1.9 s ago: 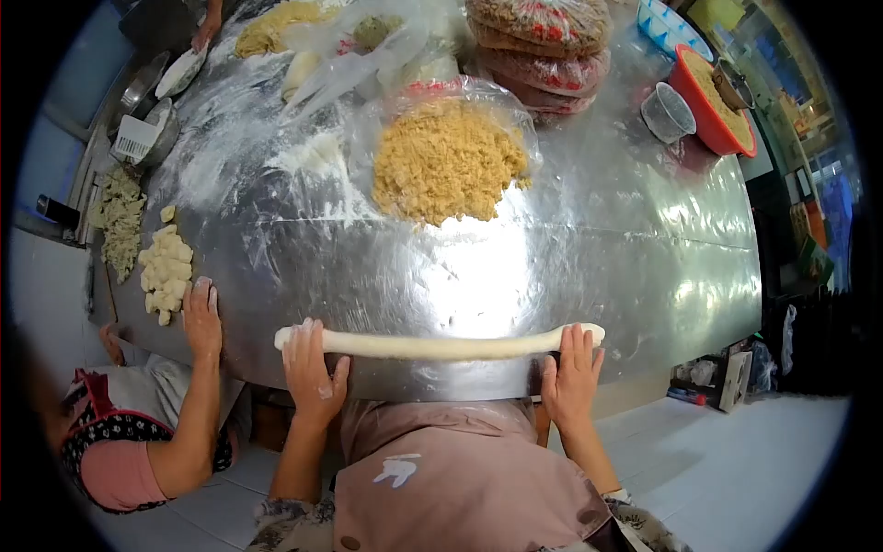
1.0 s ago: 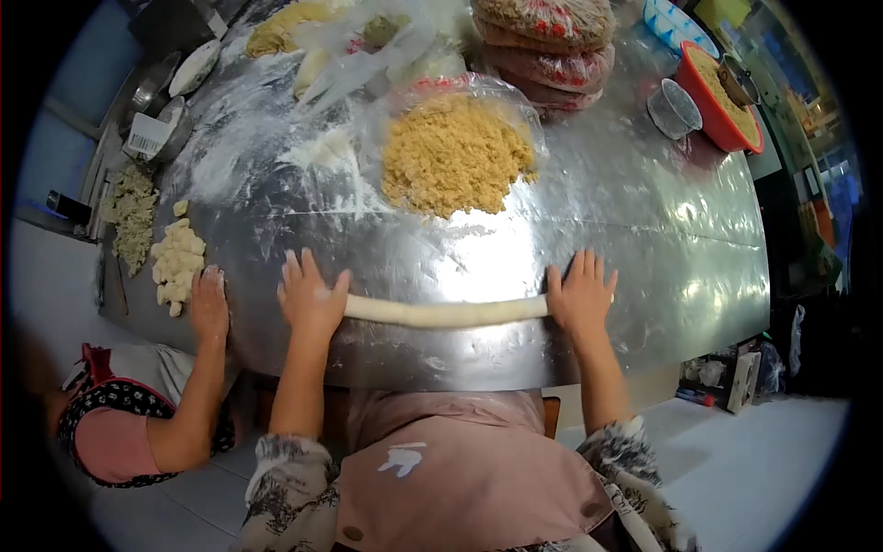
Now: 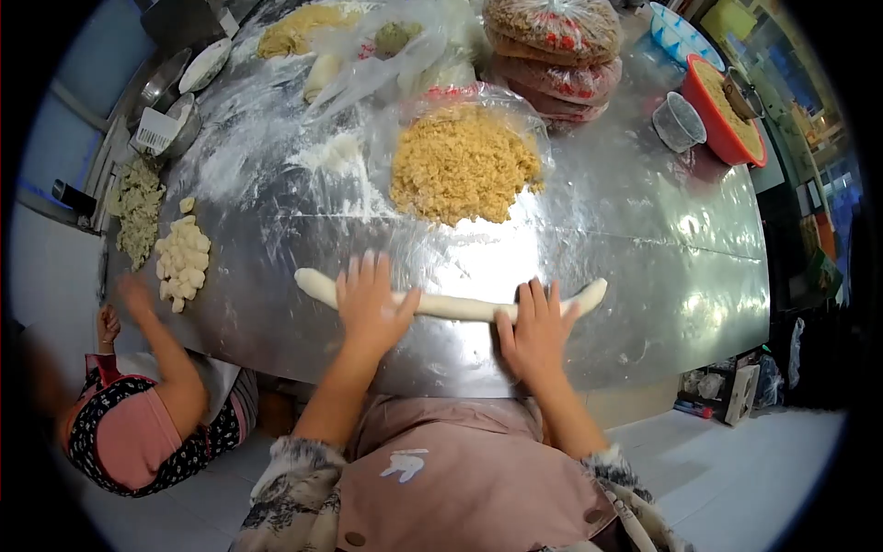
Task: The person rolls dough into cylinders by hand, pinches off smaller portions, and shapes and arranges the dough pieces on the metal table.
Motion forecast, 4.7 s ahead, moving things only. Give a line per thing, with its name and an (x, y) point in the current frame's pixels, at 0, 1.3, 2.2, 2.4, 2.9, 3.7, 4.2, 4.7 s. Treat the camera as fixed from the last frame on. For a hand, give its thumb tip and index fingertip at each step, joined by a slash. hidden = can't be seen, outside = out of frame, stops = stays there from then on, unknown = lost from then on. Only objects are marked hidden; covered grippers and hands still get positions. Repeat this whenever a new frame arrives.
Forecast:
long dough rope: (453, 308) (441, 310) (436, 318) (448, 326) (429, 328) (416, 327) (404, 330) (401, 346)
bunch of small dough pieces: hidden hidden hidden (588, 311) (586, 274) stops
left hand: (416, 295)/(379, 253) (491, 333)/(493, 290) (542, 351)/(541, 339) (567, 389)/(561, 379) (532, 345)/(547, 290) (532, 333)/(524, 261) (524, 340)/(523, 319) (528, 332)/(514, 263)
right hand: (499, 318)/(527, 286) (546, 341)/(562, 317) (548, 319)/(556, 328) (571, 295)/(583, 305) (530, 324)/(533, 316) (535, 320)/(546, 294) (509, 313)/(519, 307) (506, 327)/(506, 308)

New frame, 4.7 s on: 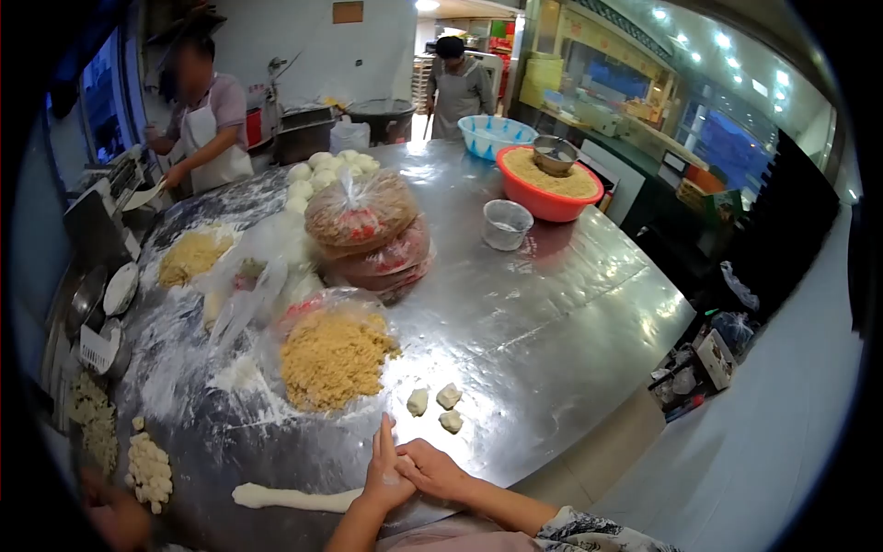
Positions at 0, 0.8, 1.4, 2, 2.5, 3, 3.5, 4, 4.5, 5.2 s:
long dough rope: (328, 501) (349, 502) (343, 498) (347, 500) (348, 497) (347, 496) (353, 495) (357, 496) (359, 492) (370, 493)
left hand: (422, 462)/(386, 418) (438, 466)/(429, 448) (420, 469)/(414, 457) (423, 465)/(379, 416) (420, 473)/(414, 464) (416, 465)/(380, 415) (419, 471)/(415, 461) (424, 472)/(388, 419) (408, 480)/(401, 449) (420, 480)/(412, 460)
right hand: (399, 464)/(396, 452) (436, 416)/(445, 402) (396, 456)/(405, 449) (396, 467)/(395, 447) (392, 459)/(401, 448) (393, 469)/(390, 454) (391, 459)/(400, 452) (410, 455)/(413, 429) (394, 463)/(395, 454) (418, 428)/(427, 409)

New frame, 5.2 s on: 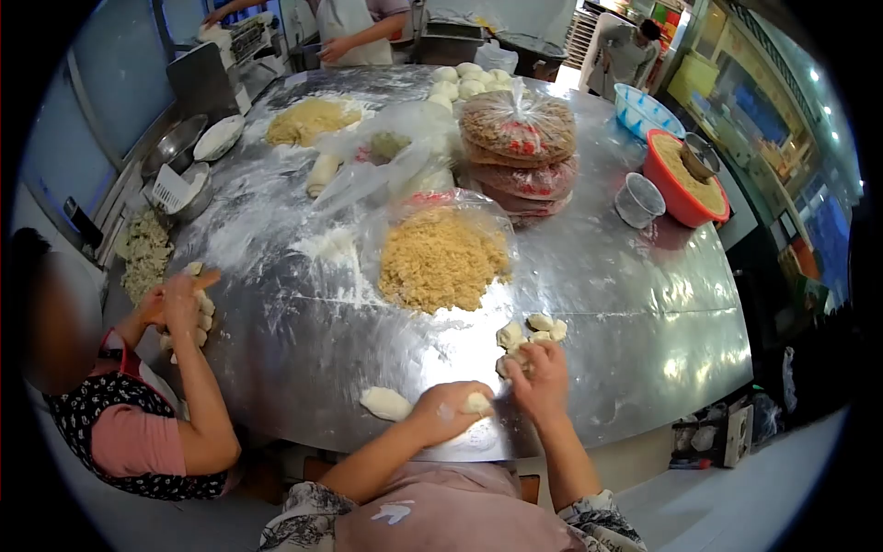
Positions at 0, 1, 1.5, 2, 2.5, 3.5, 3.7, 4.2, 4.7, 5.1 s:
bunch of small dough pieces: (528, 342) (528, 342) (528, 342) (528, 342) (528, 342) (528, 342) (528, 342) (534, 373) (540, 386) (534, 381)
small heap of white flour: (333, 247) (333, 247) (341, 245) (332, 255) (347, 263) (390, 335) (407, 344) (495, 335) (552, 280) (554, 270)
left hand: (489, 417)/(489, 393) (491, 438)/(491, 426) (322, 218)/(284, 239) (341, 244)/(293, 239) (354, 248)/(358, 226) (392, 344)/(402, 321) (411, 354)/(418, 330) (509, 336)/(510, 315) (569, 235)/(554, 229) (553, 225)/(552, 254)
right hand: (509, 362)/(526, 347) (514, 363)/(524, 366) (525, 325)/(535, 308) (519, 316)/(526, 295) (530, 326)/(532, 313) (434, 451)/(430, 408) (467, 383)/(491, 343) (521, 383)/(529, 368) (512, 394)/(534, 370) (507, 394)/(532, 365)

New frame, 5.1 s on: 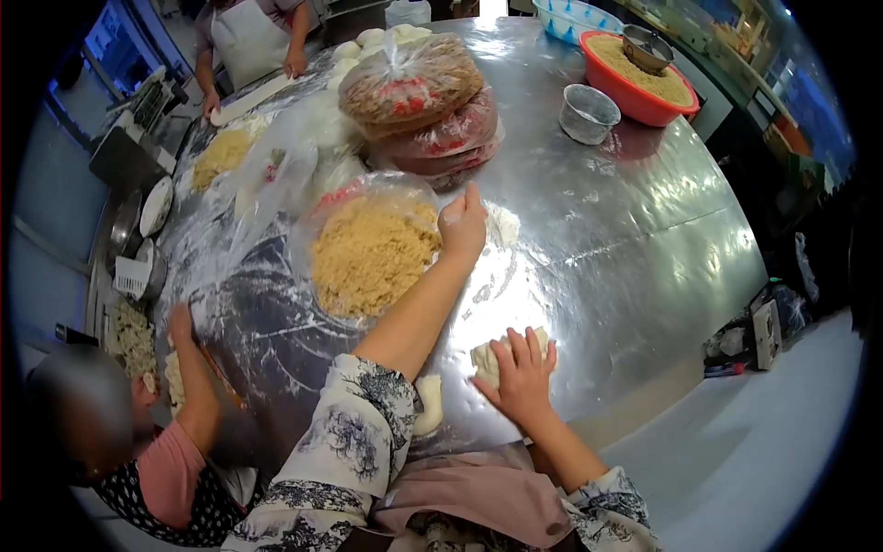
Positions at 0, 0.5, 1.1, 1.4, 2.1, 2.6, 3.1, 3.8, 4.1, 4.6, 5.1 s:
long dough rope: (428, 414) (428, 414) (413, 410) (363, 399) (390, 411) (385, 419) (404, 408) (398, 411) (406, 409) (393, 420) (407, 413)
bunch of small dough pieces: (508, 356) (477, 371) stops
left hand: (472, 182)/(484, 212) (413, 294)/(432, 297) (400, 431)/(379, 413) (362, 423)/(330, 391) (414, 424)/(416, 415) (419, 414)/(393, 365) (414, 415)/(411, 401) (409, 417)/(405, 387) (413, 420)/(410, 408) (403, 411)/(388, 373) (423, 418)/(419, 413)
right hand: (477, 380)/(494, 345) (446, 414)/(452, 376) (436, 411)/(429, 389) (383, 399)/(393, 374) (399, 373)/(413, 373) (389, 412)/(390, 402) (390, 386)/(403, 385) (386, 401)/(392, 398) (392, 386)/(405, 383) (384, 413)/(386, 402) (390, 397)/(403, 391)

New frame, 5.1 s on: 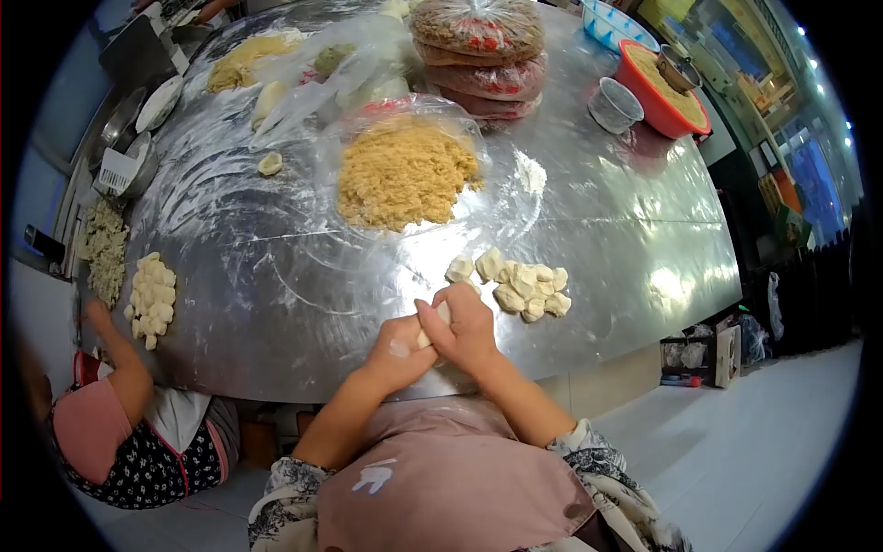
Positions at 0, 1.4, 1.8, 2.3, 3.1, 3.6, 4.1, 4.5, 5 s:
long dough rope: (424, 335) (451, 351) (431, 329) (439, 330) hidden hidden hidden hidden hidden
bunch of small dough pieces: (521, 286) (521, 286) (521, 286) (521, 286) (505, 284) (503, 286) (236, 279) (151, 280) (151, 280)
left hand: (443, 340)/(438, 336) (472, 370)/(472, 348) (444, 329)/(434, 269) (442, 346)/(443, 334) (474, 334)/(447, 253) (496, 308)/(496, 251) (193, 282)/(180, 258) (168, 244)/(150, 243) (286, 108)/(256, 105)
right hand: (420, 308)/(435, 303) (480, 281)/(493, 278) (425, 323)/(430, 308) (420, 327)/(435, 316) (526, 316)/(560, 269) (511, 324)/(519, 256) (211, 304)/(212, 261) (208, 295)/(212, 277) (432, 279)/(434, 271)

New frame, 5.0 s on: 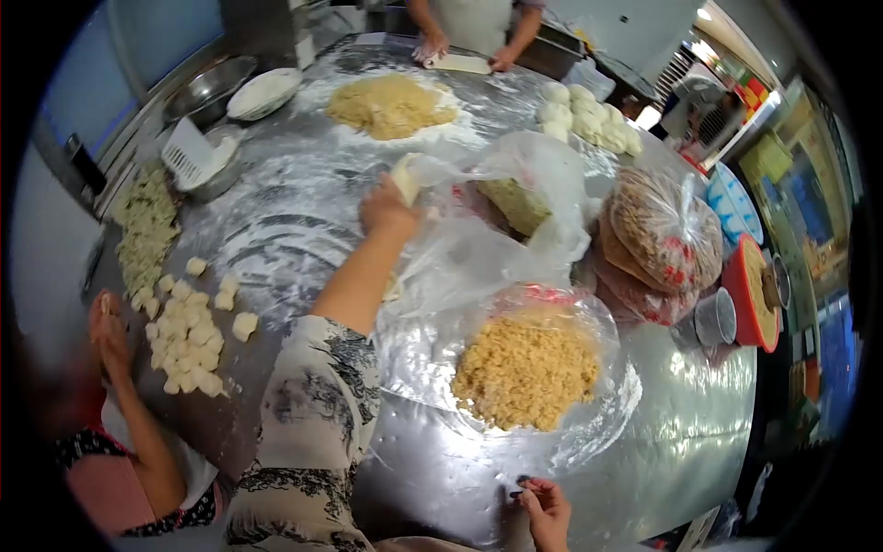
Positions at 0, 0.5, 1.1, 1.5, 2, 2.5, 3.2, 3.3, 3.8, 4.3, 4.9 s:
thick rolled dough log: (402, 186) (331, 334) (601, 448) (588, 471) (561, 477) (526, 510) (514, 517) (509, 512) (503, 511) (522, 467) (501, 504)
left hand: (421, 207)/(385, 180) (316, 336)/(323, 316) (574, 467)/(596, 440) (531, 486)/(561, 480) (541, 488)/(541, 462) (498, 520)/(509, 492) (499, 536)/(518, 500) (513, 529)/(533, 496) (502, 538)/(522, 508) (502, 482)/(481, 459) (524, 485)/(519, 465)
right hand: (523, 494)/(525, 481) (486, 479)/(447, 475) (639, 433)/(641, 422) (629, 467)/(633, 454) (566, 497)/(581, 464) (529, 536)/(563, 495) (597, 454)/(615, 427) (609, 424)/(633, 402) (545, 503)/(554, 469) (532, 485)/(557, 463) (515, 478)/(527, 451)

